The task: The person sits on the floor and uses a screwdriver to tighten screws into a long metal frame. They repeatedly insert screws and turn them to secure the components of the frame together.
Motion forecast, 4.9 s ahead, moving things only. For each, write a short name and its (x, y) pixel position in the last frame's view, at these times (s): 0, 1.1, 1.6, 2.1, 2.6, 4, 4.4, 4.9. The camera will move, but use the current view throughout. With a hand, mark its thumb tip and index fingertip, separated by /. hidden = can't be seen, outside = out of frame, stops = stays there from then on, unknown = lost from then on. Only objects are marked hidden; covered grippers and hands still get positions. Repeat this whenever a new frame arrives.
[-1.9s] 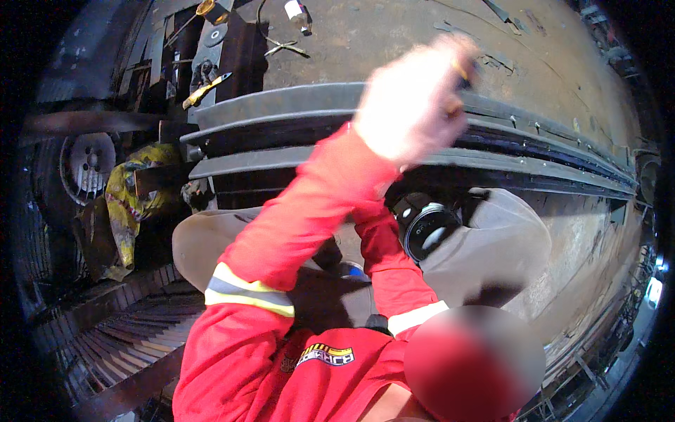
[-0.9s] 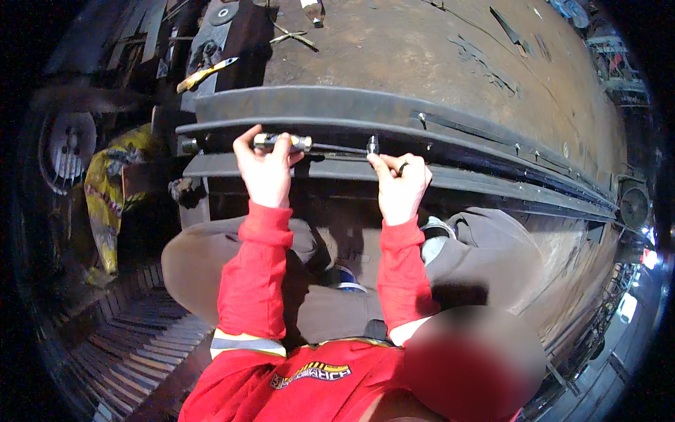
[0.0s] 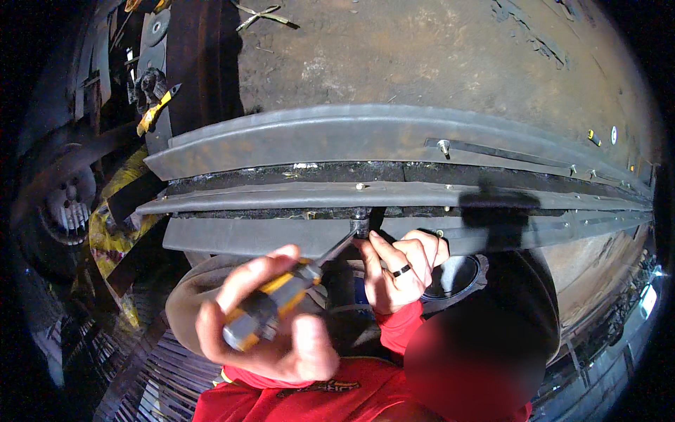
yellow and black screwdriver: (293, 287) (412, 216) (188, 319) (247, 261) (138, 298) (236, 208) (274, 161) (225, 153)
small dark metal socket: (361, 224) (357, 203) (272, 312) (284, 312) hidden hidden hidden hidden
left hand: (312, 324)/(197, 301) (470, 236)/(487, 216) (160, 313)/(142, 288) (261, 279)/(265, 262) (164, 302)/(136, 279) (230, 200)/(148, 140) (264, 143)/(217, 94) (210, 137)/(163, 99)
right hand: (358, 245)/(372, 238) (344, 221)/(373, 208) (269, 310)/(276, 314) (279, 316)/(286, 312) (414, 274)/(415, 264) (383, 248)/(382, 239) (382, 237)/(366, 219) (382, 241)/(368, 225)

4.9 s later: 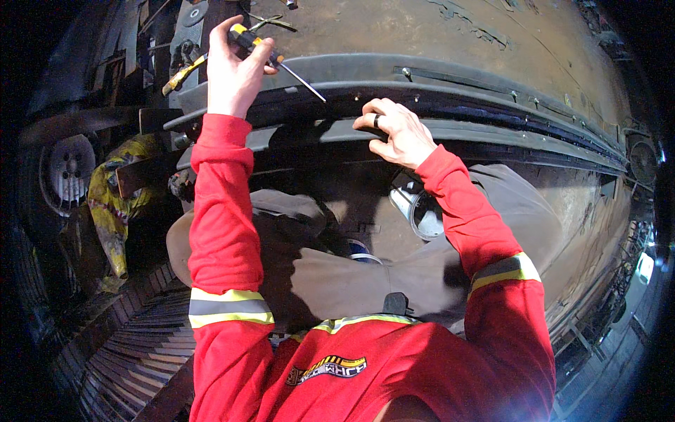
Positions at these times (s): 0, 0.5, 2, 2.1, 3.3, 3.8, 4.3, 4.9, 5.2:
yellow and black screwdriver: (272, 56) (266, 56) (245, 54) (242, 53) (246, 53) (247, 50) (248, 47) (239, 46) (225, 50)
left hand: (270, 39)/(243, 19) (264, 38)/(234, 19) (240, 35)/(207, 21) (237, 35)/(205, 21) (240, 33)/(209, 18) (239, 32)/(209, 16) (241, 28)/(210, 15) (229, 29)/(199, 19) (212, 35)/(182, 26)
right hand: (374, 142)/(362, 126) (377, 142)/(356, 124) (375, 141)/(358, 123) (379, 142)/(370, 123) (394, 144)/(390, 129) (393, 142)/(377, 125) (391, 143)/(373, 128) (380, 143)/(361, 126) (377, 143)/(354, 125)

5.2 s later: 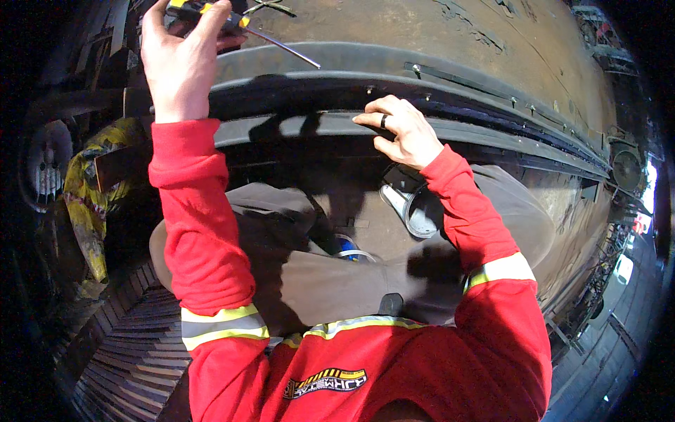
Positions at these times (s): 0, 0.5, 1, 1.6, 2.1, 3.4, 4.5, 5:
yellow and black screwdriver: (235, 22) (222, 22) (233, 16) (245, 16) (243, 17) (276, 36) (309, 53) (305, 50)
left hand: (224, 3)/outside (201, 4)/outside outside outside outside (272, 9)/outside (315, 33)/(286, 6) (310, 30)/(282, 2)
right hand: (383, 138)/(362, 118) (363, 139)/(339, 119) (397, 137)/(385, 119) (395, 139)/(382, 124) (398, 139)/(374, 122) (387, 137)/(371, 117) (379, 137)/(366, 118) (380, 136)/(366, 117)

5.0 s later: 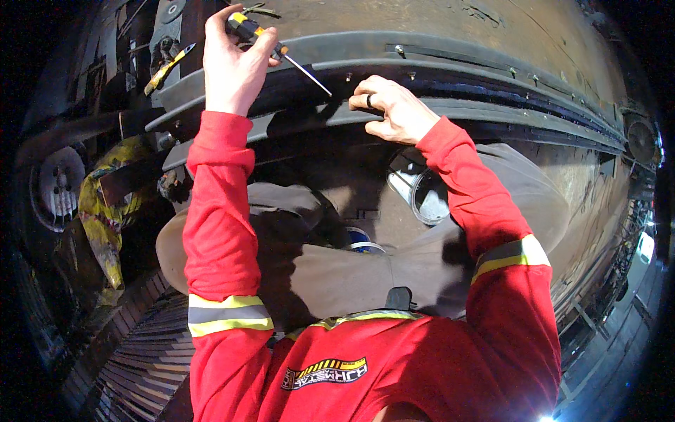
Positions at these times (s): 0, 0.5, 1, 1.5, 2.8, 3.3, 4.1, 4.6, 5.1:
yellow and black screwdriver: (276, 50) (286, 52) (319, 51) (342, 47) (345, 84) (346, 88) (350, 61) (348, 67) (332, 42)
left hand: (276, 29)/(246, 9) (285, 31)/(258, 8) (324, 33)/(306, 2) (356, 33)/(341, 2) (355, 39)/(332, 6) (357, 45)/(334, 9) (356, 59)/(338, 32) (354, 71)/(340, 28) (352, 36)/(329, 2)
right hand: (370, 123)/(354, 105) (373, 123)/(356, 106) (370, 122)/(362, 104) (370, 124)/(368, 106) (367, 127)/(362, 101) (363, 128)/(359, 99) (363, 125)/(369, 105) (373, 112)/(373, 98) (360, 147)/(369, 131)

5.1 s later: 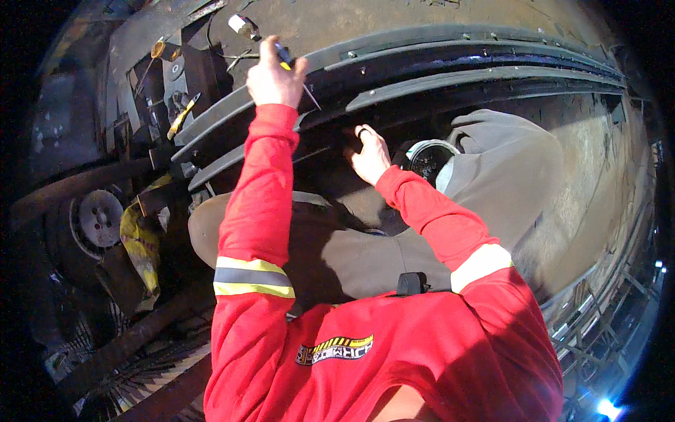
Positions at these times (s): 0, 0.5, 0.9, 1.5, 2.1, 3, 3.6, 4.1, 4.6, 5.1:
yellow and black screwdriver: (290, 68) (112, 148) (128, 183) (133, 171) (140, 158) (163, 148) (176, 132) (181, 134) hidden hidden
left hand: (303, 58)/(276, 39) (98, 142)/(78, 149) (117, 178)/(101, 179) (122, 164)/(106, 161) (139, 150)/(124, 141) (161, 141)/(144, 132) (179, 128)/(159, 114) (188, 131)/(167, 119) (189, 124)/(172, 116) (191, 116)/(178, 114)
right hand: (348, 147)/(353, 132) (338, 130)/(330, 110) (259, 169)/(247, 152) (230, 175)/(209, 168) (231, 175)/(214, 165) (229, 175)/(221, 161) (235, 174)/(235, 160) (234, 175)/(233, 163) (238, 174)/(227, 162) (209, 157)/(214, 152)

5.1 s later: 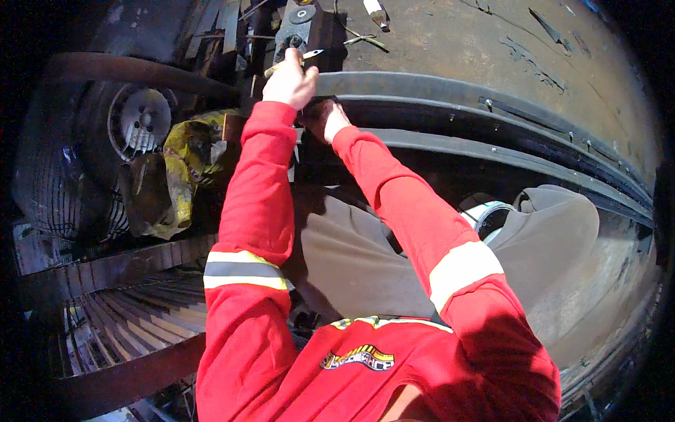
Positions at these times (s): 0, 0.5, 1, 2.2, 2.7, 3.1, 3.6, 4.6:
yellow and black screwdriver: hidden hidden (295, 88) (295, 100) (290, 101) (297, 105) (288, 88) (266, 48)
left hand: (313, 69)/(297, 59) (308, 56)/(295, 63) outside (320, 60)/(305, 48) (299, 41)/(277, 23) (300, 68)/(290, 59) (303, 69)/(291, 64) (263, 24)/(247, 37)
right hand: (302, 117)/(307, 114) (298, 126)/(301, 121) (299, 123)/(302, 124) (297, 125)/(302, 127) (294, 128)/(298, 121) (298, 129)/(300, 118) (301, 126)/(304, 117) (315, 121)/(313, 112)

